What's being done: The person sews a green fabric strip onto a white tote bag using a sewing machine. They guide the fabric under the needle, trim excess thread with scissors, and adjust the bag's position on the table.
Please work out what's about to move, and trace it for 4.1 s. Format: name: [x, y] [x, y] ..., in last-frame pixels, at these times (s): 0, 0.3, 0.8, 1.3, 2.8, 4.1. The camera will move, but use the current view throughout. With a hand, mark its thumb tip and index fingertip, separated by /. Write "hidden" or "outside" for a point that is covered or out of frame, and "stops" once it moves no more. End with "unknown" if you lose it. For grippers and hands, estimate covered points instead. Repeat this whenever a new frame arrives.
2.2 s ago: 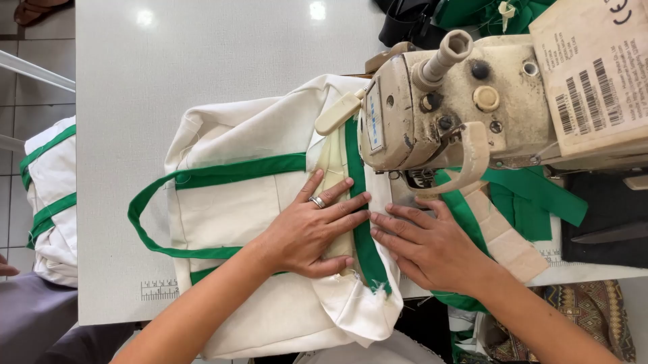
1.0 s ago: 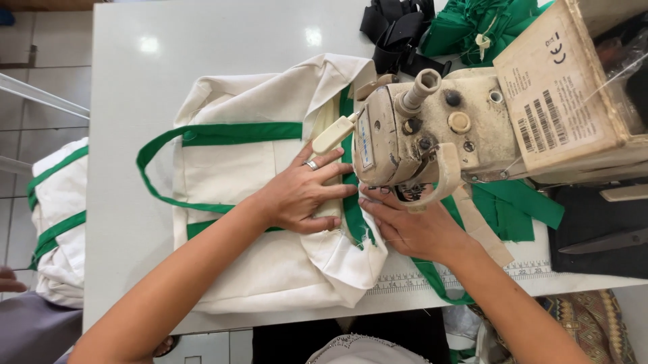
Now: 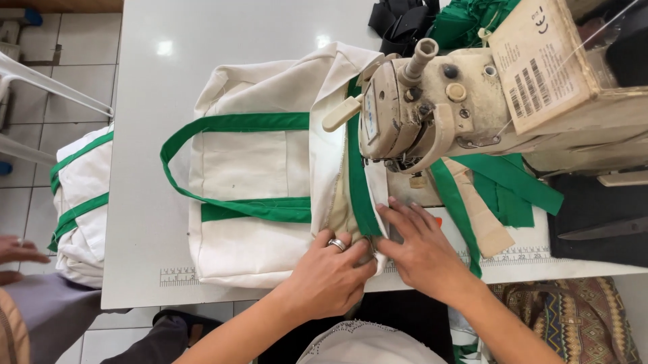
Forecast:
left hand: [361, 279]/[366, 264] [349, 229]/[349, 227] [353, 236]/[362, 229] [360, 248]/[353, 241] [340, 222]/[346, 232] [357, 220]/[358, 212]
right hand: [395, 249]/[380, 243] [394, 248]/[386, 242] [384, 252]/[371, 250] [380, 254]/[368, 252] [380, 246]/[366, 239] [364, 235]/[379, 231]

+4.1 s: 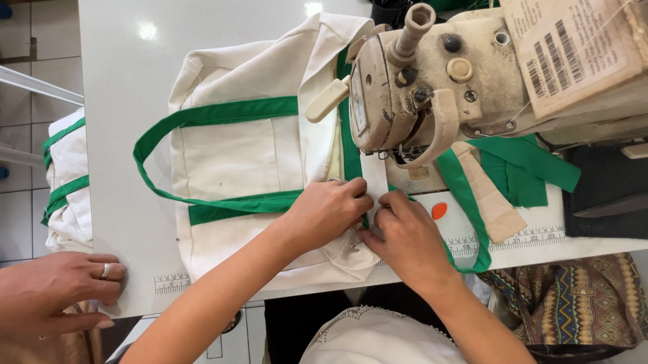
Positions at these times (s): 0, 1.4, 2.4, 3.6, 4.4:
left hand: [358, 216]/[359, 207] [362, 203]/[362, 206] [364, 211]/[364, 206] [361, 211]/[355, 217] [358, 232]/[357, 227]
right hand: [366, 231]/[382, 226] [369, 229]/[383, 224] [381, 217]/[375, 216] [378, 221]/[373, 208] [388, 221]/[381, 215]

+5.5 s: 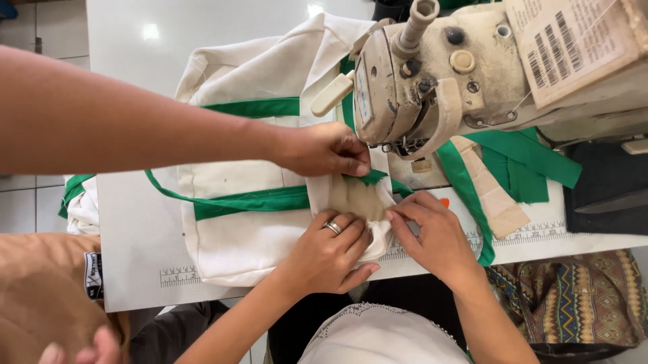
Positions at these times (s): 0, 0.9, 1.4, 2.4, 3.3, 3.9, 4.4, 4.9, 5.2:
white tote bag with green handles and trim: [281, 170] [284, 162] [287, 166] [281, 168] [288, 172] [287, 175] [282, 180] [290, 155] [289, 149]
left hand: [379, 266]/[369, 232] [353, 246]/[362, 199] [341, 174]/[344, 179] [333, 174]/[335, 179] [326, 171]/[347, 169] [331, 180]/[338, 178] [358, 190]/[358, 182] [349, 237]/[350, 231] [366, 210]/[371, 205]
right hand: [390, 212]/[389, 212] [397, 218]/[396, 216] [398, 220]/[395, 217] [396, 220]/[395, 220] [397, 229]/[397, 229] [398, 228]/[397, 229] [397, 228]/[398, 229] [395, 225]/[396, 226] [391, 223]/[392, 222]

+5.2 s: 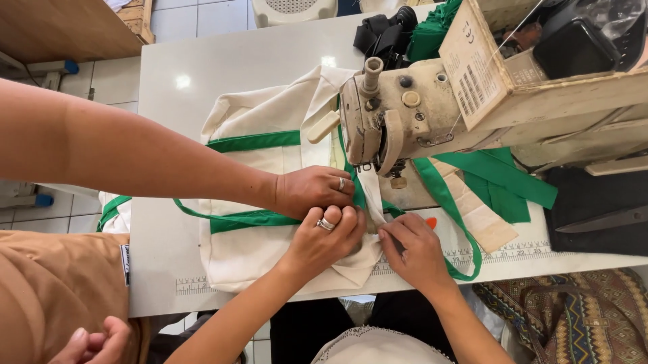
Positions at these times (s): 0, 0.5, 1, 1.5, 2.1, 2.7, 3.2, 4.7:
left hand: [354, 215]/[359, 211] [368, 220]/[366, 219] [368, 215]/[360, 221] [363, 218]/[363, 224] [361, 258]/[366, 226] [356, 264]/[363, 228] [359, 267]/[361, 230] [354, 270]/[363, 236]
right hand: [379, 231]/[381, 231] [381, 231]/[381, 231] [384, 226]/[382, 231] [384, 223]/[383, 230] [372, 231]/[375, 234] [357, 243]/[365, 242] [360, 247]/[366, 242] [371, 270]/[372, 239]

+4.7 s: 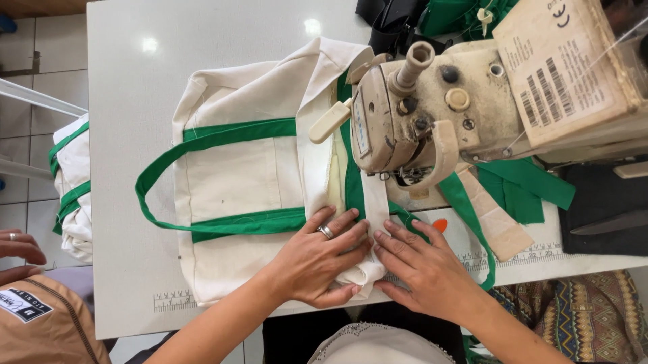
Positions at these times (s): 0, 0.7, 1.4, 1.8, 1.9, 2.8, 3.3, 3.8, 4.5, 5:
white tote bag with green handles and trim: [281, 172] [276, 151] [272, 131] [269, 124] [269, 119] [272, 107] [270, 106] [269, 117] [267, 108] [267, 107]
left hand: [359, 289]/[366, 246] [356, 263]/[366, 222] [351, 235]/[366, 198] [347, 224]/[364, 188] [346, 220]/[362, 186] [348, 224]/[364, 180] stops
right hand: [374, 283]/[376, 248] [372, 259]/[374, 227] [370, 232]/[369, 207] [369, 223]/[368, 197] [372, 220]/[367, 195] [604, 181]/[620, 166] [603, 180]/[622, 159] unknown

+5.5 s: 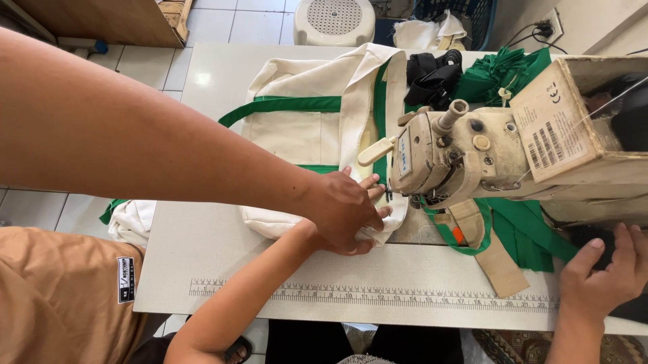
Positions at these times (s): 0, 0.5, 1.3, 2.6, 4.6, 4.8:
white tote bag with green handles and trim: [324, 140] [326, 139] [325, 131] [327, 162] [323, 151] [323, 154]
large metal scissors: [631, 288] [631, 288] [631, 288] [631, 288] hidden [636, 314]
left hand: [372, 246]/[388, 224] [376, 234]/[388, 210] [360, 214]/[376, 183] [381, 251]/[357, 230] [364, 226]/[362, 226] [379, 231]/[373, 224]
right hand: [599, 240]/[620, 225] [470, 249]/[472, 236] [399, 230]/[402, 227] [406, 234]/[396, 216] unknown

